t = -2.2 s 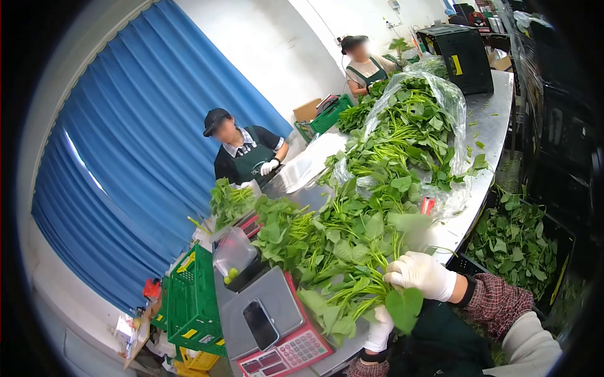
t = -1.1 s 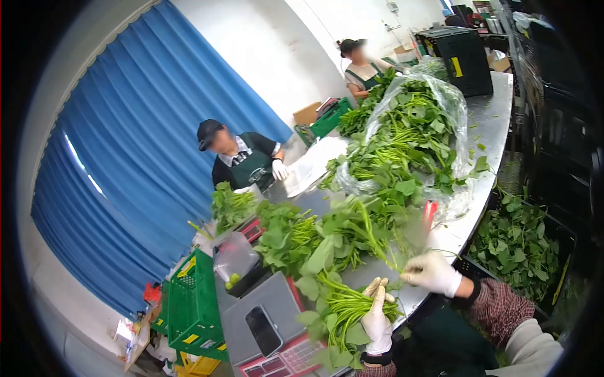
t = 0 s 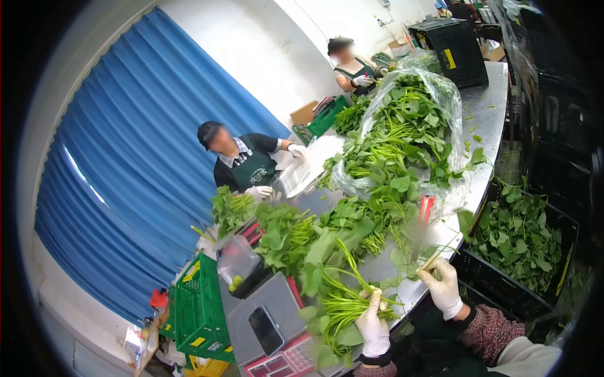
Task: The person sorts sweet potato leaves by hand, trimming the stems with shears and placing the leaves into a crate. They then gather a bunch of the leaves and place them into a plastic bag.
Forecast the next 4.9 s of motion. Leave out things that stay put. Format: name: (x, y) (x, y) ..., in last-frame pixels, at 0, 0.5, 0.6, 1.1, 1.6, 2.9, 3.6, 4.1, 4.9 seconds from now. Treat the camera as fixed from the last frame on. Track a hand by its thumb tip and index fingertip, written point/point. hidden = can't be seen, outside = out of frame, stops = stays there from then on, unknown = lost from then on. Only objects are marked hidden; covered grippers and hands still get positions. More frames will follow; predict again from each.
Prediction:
bunch of sweet potato leaves: (343, 304) (353, 305) (356, 306) (332, 312) (315, 311) (353, 298) (325, 310) (318, 315) (327, 314)
loose heap of sweet potato leaves: (359, 228) (359, 228) (359, 228) (359, 228) (359, 228) (359, 228) (359, 228) (329, 233) (378, 244)
sweet potato sprig: hidden hidden hidden hidden (375, 253) (355, 261) hidden hidden hidden
left hand: (381, 293)/(376, 290) (400, 302)/(392, 296) (396, 299)/(390, 295) (370, 307)/(359, 299) (353, 296)/(347, 292) (373, 293)/(375, 286) (348, 301)/(346, 297) (342, 308)/(338, 301) (354, 301)/(341, 291)
right hand: (413, 279)/(417, 279) (400, 296)/(400, 287) (404, 290)/(404, 279) (357, 259)/(354, 255) (393, 247)/(389, 243) (414, 309)/(405, 299) (380, 247)/(391, 238) (357, 237)/(353, 213) (414, 228)/(411, 216)

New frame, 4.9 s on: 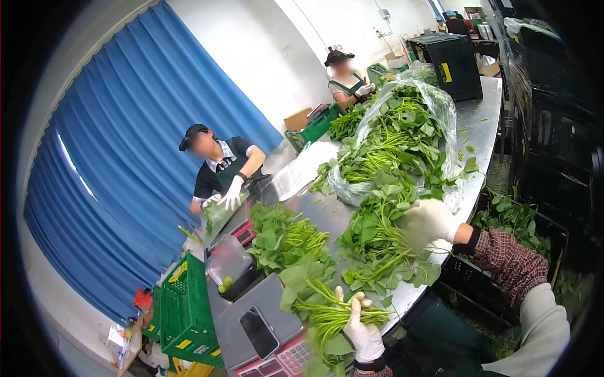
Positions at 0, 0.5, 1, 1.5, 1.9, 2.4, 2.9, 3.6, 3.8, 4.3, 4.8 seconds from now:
bunch of sweet potato leaves: (327, 314) (331, 315) (346, 312) (351, 310) (352, 307) (341, 305) (340, 306) (354, 303) (352, 303) (355, 302) (359, 303)
loose heap of sweet potato leaves: (387, 238) (387, 222) stops
sweet potato sprig: hidden (366, 257) (353, 266) (367, 259) (355, 270) hidden hidden hidden hidden hidden hidden
left hand: (355, 301)/(340, 291) (356, 303)/(352, 301) (386, 297)/(377, 293) (396, 294)/(385, 291) (389, 296)/(379, 292) (376, 298)/(370, 293) (379, 300)/(370, 299) (398, 316)/(391, 312) (396, 313)/(389, 308) (398, 313)/(392, 307) (401, 314)/(395, 308)
right hand: (411, 230)/(409, 219) (406, 254)/(410, 249) (399, 301)/(394, 292) (437, 264)/(433, 250) (404, 288)/(407, 287) (413, 251)/(417, 247) (412, 245)/(415, 244) (372, 257)/(369, 245) (386, 251)/(386, 242) (393, 258)/(384, 250) (408, 257)/(405, 251)

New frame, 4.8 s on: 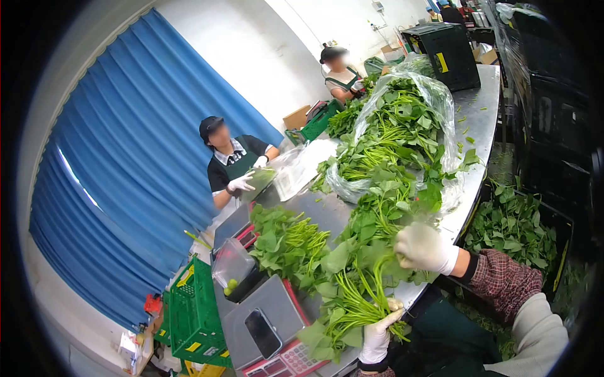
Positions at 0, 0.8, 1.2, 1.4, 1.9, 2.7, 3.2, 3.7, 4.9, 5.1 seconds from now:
bunch of sweet potato leaves: (357, 303) (337, 310) (340, 311) (340, 308) (349, 305) (345, 306) (343, 309) (352, 308) (322, 313) (337, 306)
sweet potato sprig: hidden hidden (356, 247) (366, 257) (361, 269) hidden hidden hidden hidden hidden
left hand: (399, 313)/(393, 307) (372, 303)/(367, 300) (371, 300)/(367, 296) (370, 298)/(367, 294) (375, 303)/(373, 298) (371, 294)/(375, 291) (372, 297)/(374, 294) (392, 295)/(384, 292) (345, 303)/(352, 308) (359, 301)/(356, 297)
right hand: (405, 256)/(402, 250) (405, 250)/(411, 242) (395, 247)/(396, 243) (397, 289)/(393, 284) (398, 309)/(392, 297) (473, 241)/(465, 233) (435, 261)/(436, 248) (407, 294)/(407, 291) (435, 260)/(432, 247) (409, 247)/(413, 239)

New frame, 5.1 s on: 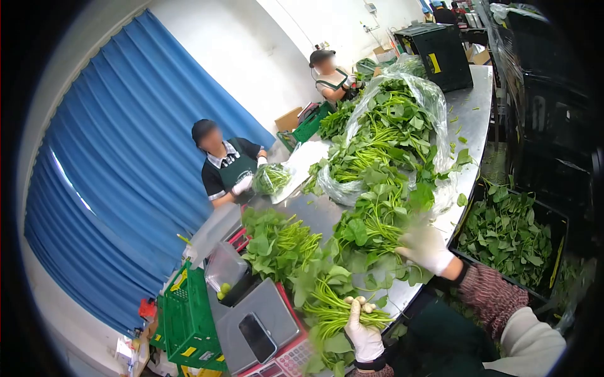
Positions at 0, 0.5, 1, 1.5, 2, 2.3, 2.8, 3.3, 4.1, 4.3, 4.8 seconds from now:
bunch of sweet potato leaves: (330, 309) (344, 308) (333, 313) (328, 312) (325, 317) (337, 313) (334, 310) (341, 311) (344, 306) (322, 314) (322, 308)
sweet potato sprig: hidden (365, 243) (330, 286) hidden hidden hidden hidden hidden hidden hidden hidden
sweet potato sprig: hidden hidden hidden hidden (355, 236) (345, 255) (330, 283) (351, 271) hidden hidden hidden
left hand: (353, 303)/(350, 300) (380, 297)/(371, 295) (370, 301)/(362, 300) (358, 305)/(351, 300) (355, 307)/(350, 303) (367, 301)/(359, 297) (363, 302)/(356, 298) (374, 299)/(369, 295) (377, 298)/(375, 294) (354, 305)/(353, 302) (347, 307)/(343, 299)
right hand: (402, 249)/(406, 240) (396, 280)/(398, 273) (457, 240)/(455, 236) (403, 227)/(404, 224) (393, 236)/(397, 232) (387, 283)/(392, 275) (418, 268)/(418, 271) (402, 305)/(402, 300) (401, 285)/(402, 285) (483, 211)/(473, 207) (402, 228)/(406, 219)

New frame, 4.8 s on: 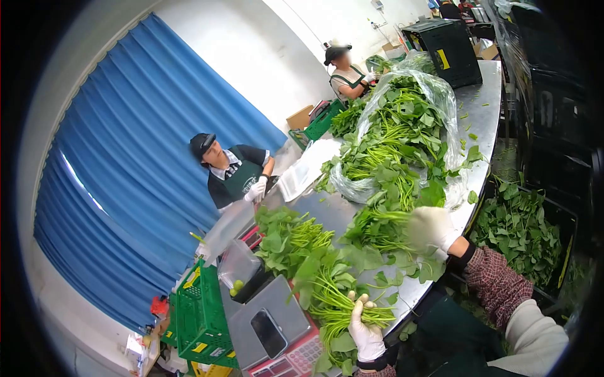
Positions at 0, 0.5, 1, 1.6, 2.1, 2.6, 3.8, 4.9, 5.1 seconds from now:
bunch of sweet potato leaves: (333, 304) (335, 306) (350, 307) (353, 304) (352, 303) (360, 300) (369, 296) (364, 296) (365, 293)
sweet potato sprig: (379, 219) (376, 234) (345, 270) (347, 277) (347, 273) hidden hidden hidden hidden
left hand: (358, 304)/(354, 295) (361, 302)/(354, 296) (385, 299)/(376, 294) (393, 300)/(380, 292) (391, 298)/(376, 292) (395, 299)/(384, 293) (406, 302)/(394, 294) (396, 302)/(387, 294) (398, 298)/(389, 291)
right hand: (413, 225)/(416, 217) (412, 244)/(411, 238) (401, 286)/(392, 278) (400, 302)/(397, 296) (441, 255)/(439, 247) (401, 295)/(405, 290) (408, 275)/(402, 271) (491, 213)/(484, 212) (509, 224)/(515, 207)

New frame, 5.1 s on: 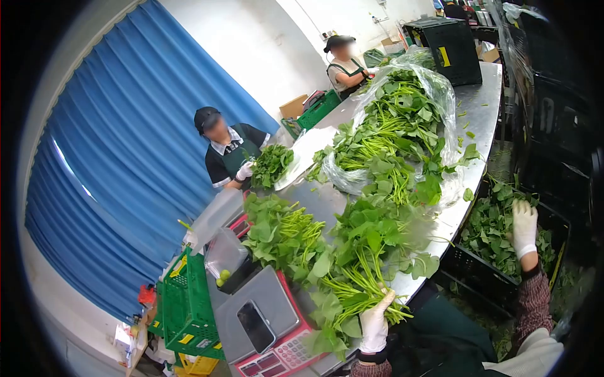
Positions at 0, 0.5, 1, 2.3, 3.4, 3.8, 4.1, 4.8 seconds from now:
bunch of sweet potato leaves: (357, 287) (356, 289) (356, 290) (353, 292) (353, 290) (340, 301) stops
sweet potato sprig: hidden hidden hidden hidden hidden (370, 234) (371, 231) (334, 261)
left hand: (391, 294)/(381, 286) (392, 297)/(382, 285) (388, 287)/(382, 280) (391, 291)/(380, 284) (391, 288)/(379, 279) (379, 301)/(375, 295) (369, 293)/(366, 289) (371, 289)/(366, 286)
right hand: (504, 224)/(511, 208) (383, 302)/(382, 292) (396, 282)/(398, 274) (391, 278)/(392, 272) (394, 283)/(397, 270) (392, 254)/(394, 247) (405, 238)/(408, 230) (417, 267)/(416, 265)

